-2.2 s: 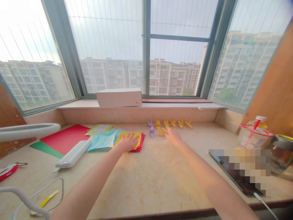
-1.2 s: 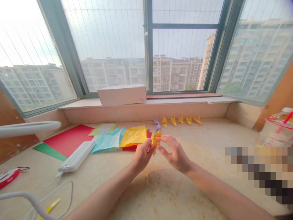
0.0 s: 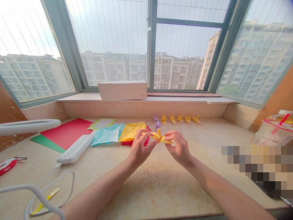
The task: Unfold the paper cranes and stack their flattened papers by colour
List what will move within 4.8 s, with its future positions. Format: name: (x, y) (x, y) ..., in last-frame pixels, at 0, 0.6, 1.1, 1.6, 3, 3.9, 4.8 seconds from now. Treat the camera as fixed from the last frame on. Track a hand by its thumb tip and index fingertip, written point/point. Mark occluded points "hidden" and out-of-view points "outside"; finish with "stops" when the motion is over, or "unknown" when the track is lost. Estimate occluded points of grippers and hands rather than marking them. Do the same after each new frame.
left hand: (156, 140)/(154, 138) (155, 142)/(156, 142) (153, 136)/(152, 138) (156, 136)/(153, 138) (158, 139)/(157, 138) (152, 133)/(153, 140) (158, 140)/(159, 142)
right hand: (166, 141)/(165, 142) (162, 140)/(161, 139) (166, 135)/(165, 135) (164, 138)/(163, 132) (163, 140)/(158, 138) (167, 143)/(159, 141) (160, 141)/(161, 138)

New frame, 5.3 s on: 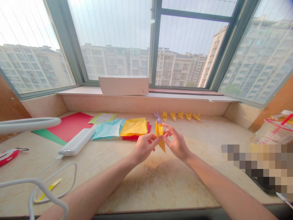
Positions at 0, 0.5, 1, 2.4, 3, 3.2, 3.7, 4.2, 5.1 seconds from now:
yellow origami crane paper: (160, 134) (159, 134) (159, 133) (159, 133) (160, 132) (160, 132) (158, 133) (159, 133) (154, 131)
left hand: (161, 139)/(159, 144) (158, 138)/(158, 139) (155, 137)/(155, 135) (158, 136)/(154, 135) (157, 134)/(155, 136) (156, 133)/(155, 135) (154, 134)/(156, 135) (159, 139)/(159, 139) (152, 135)/(151, 129)
right hand: (163, 137)/(161, 127) (161, 139)/(160, 137) (161, 141)/(161, 140) (162, 138)/(163, 125) (162, 135)/(160, 129) (164, 135)/(160, 130) (164, 136)/(161, 127) (165, 134)/(160, 131) (159, 141)/(158, 139)

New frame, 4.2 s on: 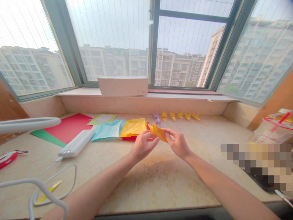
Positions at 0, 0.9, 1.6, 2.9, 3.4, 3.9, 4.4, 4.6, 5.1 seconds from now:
yellow origami crane paper: (158, 133) (154, 131) (155, 130) (158, 133) (163, 128) (165, 128) (165, 131) (163, 134) (159, 136)
left hand: (158, 138)/(159, 139) (152, 135)/(151, 129) (150, 132)/(152, 130) (160, 135)/(157, 137) (154, 131)/(154, 134) (156, 132)/(154, 137) (154, 133)/(150, 136) (155, 132)/(151, 132) (155, 131)/(149, 123)
right hand: (165, 133)/(160, 130) (159, 141)/(158, 138) (160, 139)/(161, 135) (164, 134)/(162, 134) (170, 128)/(168, 128) (174, 125)/(171, 125) (175, 124)/(175, 122) (171, 127)/(173, 123) (166, 130)/(165, 123)

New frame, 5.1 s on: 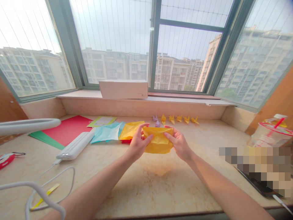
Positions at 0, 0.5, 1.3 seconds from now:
yellow origami crane paper: (158, 139) (155, 136) (158, 133)
left hand: (155, 135)/(149, 126) (150, 131)/(139, 120) (151, 131)/(150, 133)
right hand: (166, 133)/(165, 126) (162, 137)/(159, 136) (168, 130)/(166, 136)

